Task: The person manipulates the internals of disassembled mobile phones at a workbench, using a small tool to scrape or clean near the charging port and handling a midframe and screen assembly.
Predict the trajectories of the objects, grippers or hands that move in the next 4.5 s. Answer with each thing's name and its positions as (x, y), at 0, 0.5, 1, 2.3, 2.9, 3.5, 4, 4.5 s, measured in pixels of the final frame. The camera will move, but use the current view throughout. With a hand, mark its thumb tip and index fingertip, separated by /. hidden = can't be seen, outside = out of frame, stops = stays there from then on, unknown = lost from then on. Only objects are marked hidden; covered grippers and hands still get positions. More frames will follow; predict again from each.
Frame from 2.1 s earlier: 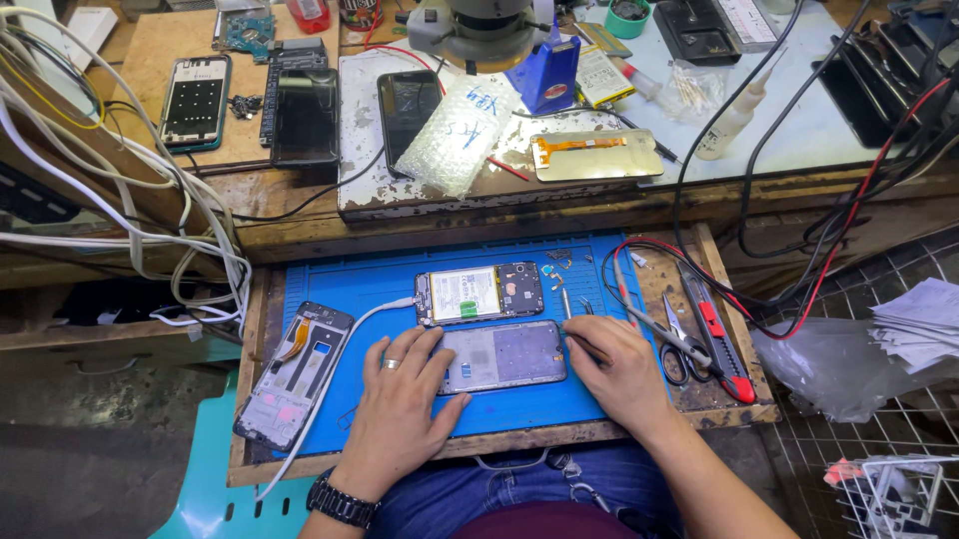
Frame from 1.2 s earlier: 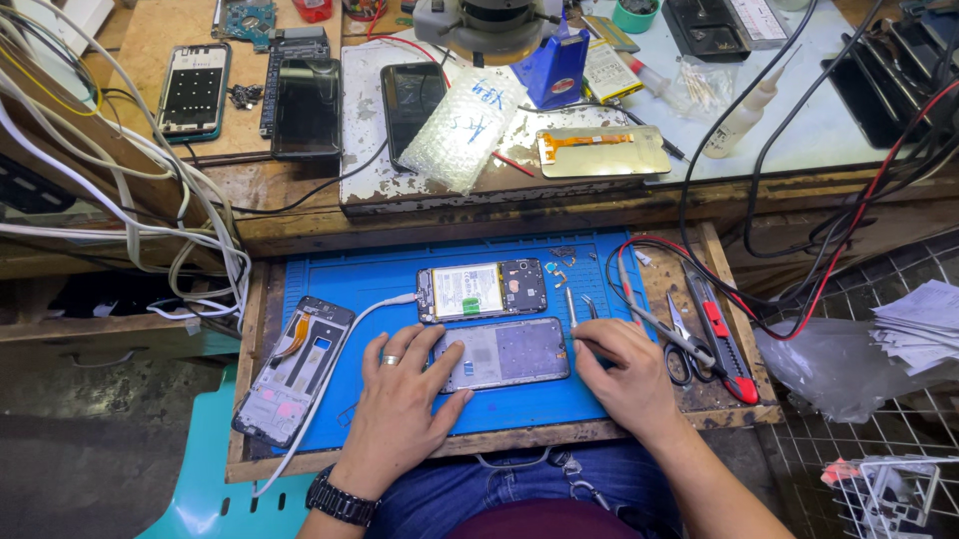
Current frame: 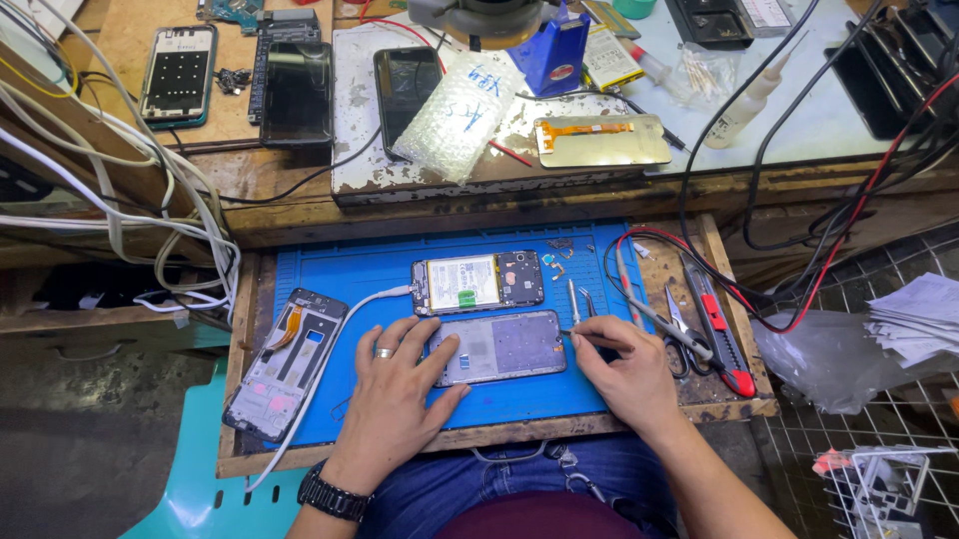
grey phone midframe: (498, 349) (497, 348) (496, 353) (515, 389) stops
thin brown scraping tool: (596, 341) (593, 339) (593, 336) (581, 364) stops
left hand: (464, 389)/(453, 343) (463, 391)/(453, 345) (466, 402)/(449, 346) (514, 457)/(469, 384) stops
right hand: (576, 341)/(578, 329) (570, 337)/(575, 327) (571, 335)/(574, 324) (563, 356)/(561, 339) (562, 365)/(556, 345) (566, 361)/(562, 343) stops

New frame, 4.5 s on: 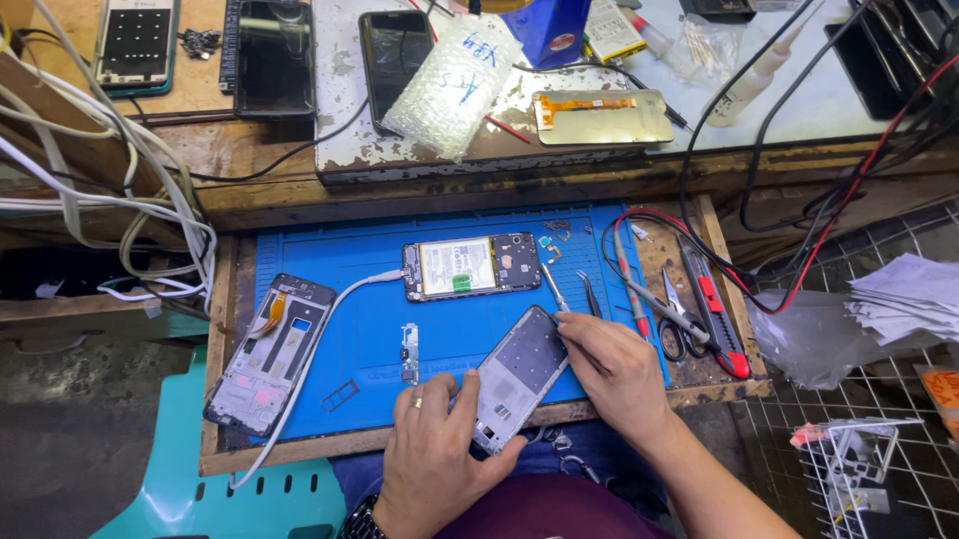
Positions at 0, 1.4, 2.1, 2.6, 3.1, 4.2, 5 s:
thin brown scraping tool: (586, 353) (587, 359) (567, 341) (593, 346) (583, 347) (580, 344) (595, 348)
right hand: (567, 344)/(566, 329) (569, 350)/(566, 334) (548, 334)/(545, 319) (574, 339)/(574, 325) (567, 340)/(565, 327) (564, 337)/(558, 323) (571, 338)/(565, 323)

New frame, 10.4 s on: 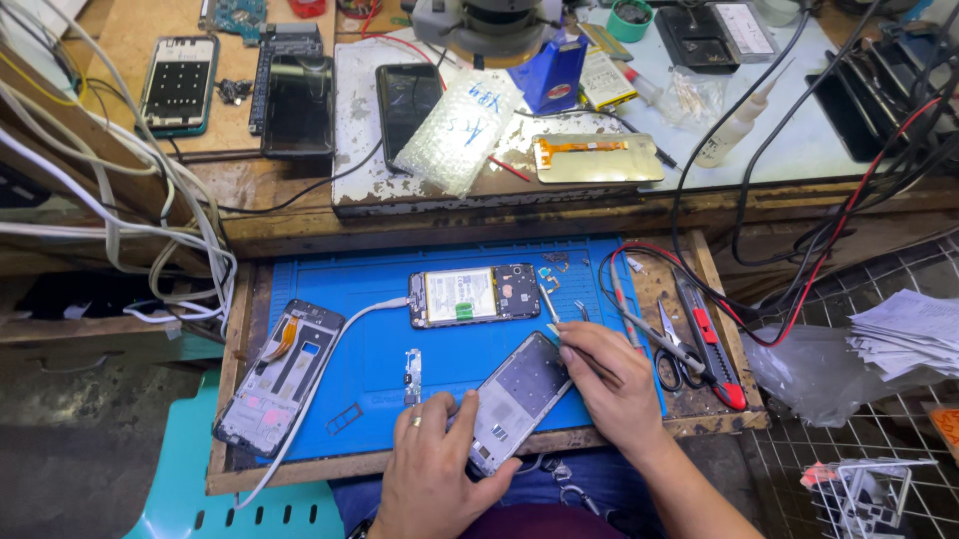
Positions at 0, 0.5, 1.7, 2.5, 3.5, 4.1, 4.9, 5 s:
grey phone midframe: (517, 403) (500, 376) (507, 398) stops
thin brown scraping tool: (590, 362) (616, 450) (577, 355) (568, 437) (561, 426) (564, 421) (582, 419) (578, 421)
left hand: (511, 467)/(470, 393) (478, 430)/(454, 374) (496, 460)/(453, 387) (499, 468)/(497, 450) (495, 430)/(488, 426) (492, 437)/(484, 431) (475, 476)/(471, 467) (476, 480)/(469, 475)
right hand: (567, 353)/(564, 337) (596, 439)/(589, 421) (553, 344)/(553, 330) (536, 455)/(531, 443) (530, 440)/(524, 430) (537, 437)/(530, 427) (559, 430)/(553, 420) (553, 430)/(544, 416)

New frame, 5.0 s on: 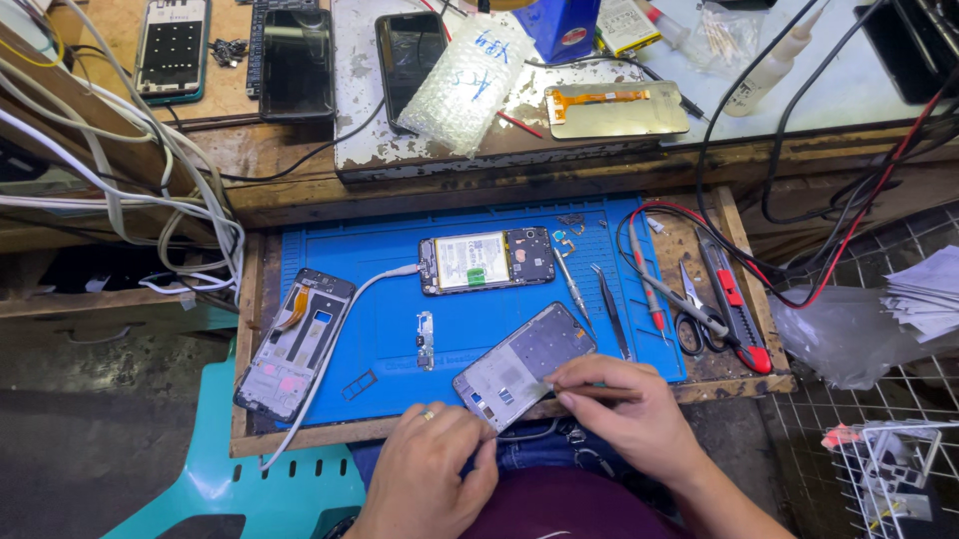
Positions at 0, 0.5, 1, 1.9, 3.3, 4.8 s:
thin brown scraping tool: (593, 392) (592, 322) (588, 325) (585, 328) (507, 393) (516, 425)
left hand: (490, 452)/(482, 448) (501, 453)/(471, 381) (499, 449)/(462, 383) (499, 451)/(463, 400) (496, 450)/(461, 406) (493, 446)/(453, 382)
right hand: (568, 401)/(558, 388) (571, 318)/(573, 300) (568, 322)/(571, 307) (562, 320)/(566, 309) (495, 391)/(495, 380) (493, 432)/(491, 421)

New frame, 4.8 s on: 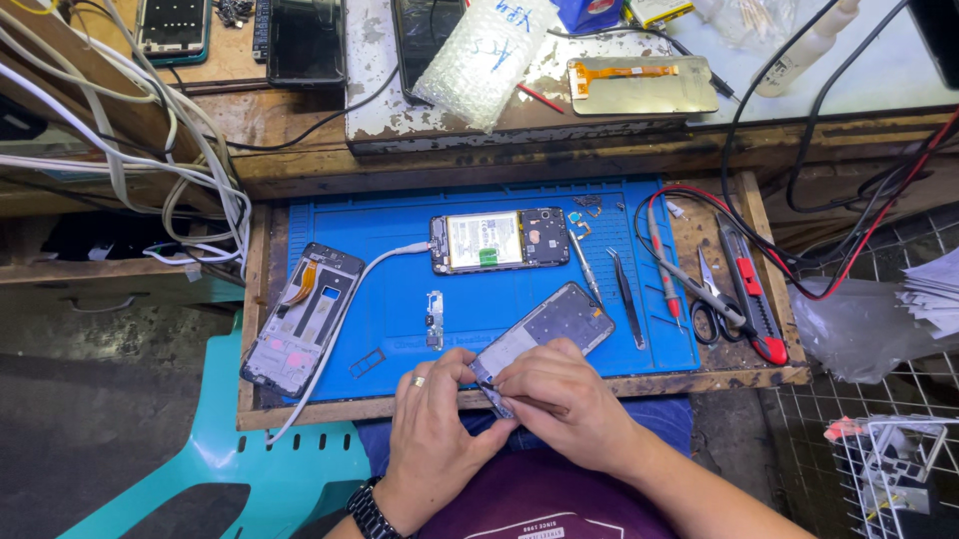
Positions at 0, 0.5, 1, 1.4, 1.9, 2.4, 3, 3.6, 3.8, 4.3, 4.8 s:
thin brown scraping tool: (533, 401) (544, 409) (548, 408) (561, 411) (558, 410) (555, 408) (585, 392) (566, 419) (558, 420) (562, 418) (568, 416)
left hand: (508, 421)/(469, 355) (508, 420)/(469, 361) (506, 418)/(468, 368) (508, 422)/(468, 376) (506, 423)/(469, 357) (509, 422)/(470, 357) (509, 425)/(469, 362) (510, 425)/(472, 373) stops
right hand: (510, 407)/(508, 396) (520, 414)/(517, 406) (523, 419)/(524, 409) (532, 423)/(532, 419) (533, 424)/(535, 419) (529, 418)/(526, 410) (562, 398)/(553, 384) (540, 429)/(531, 417) (536, 432)/(525, 420) (539, 429)/(531, 419) (546, 431)/(544, 420)

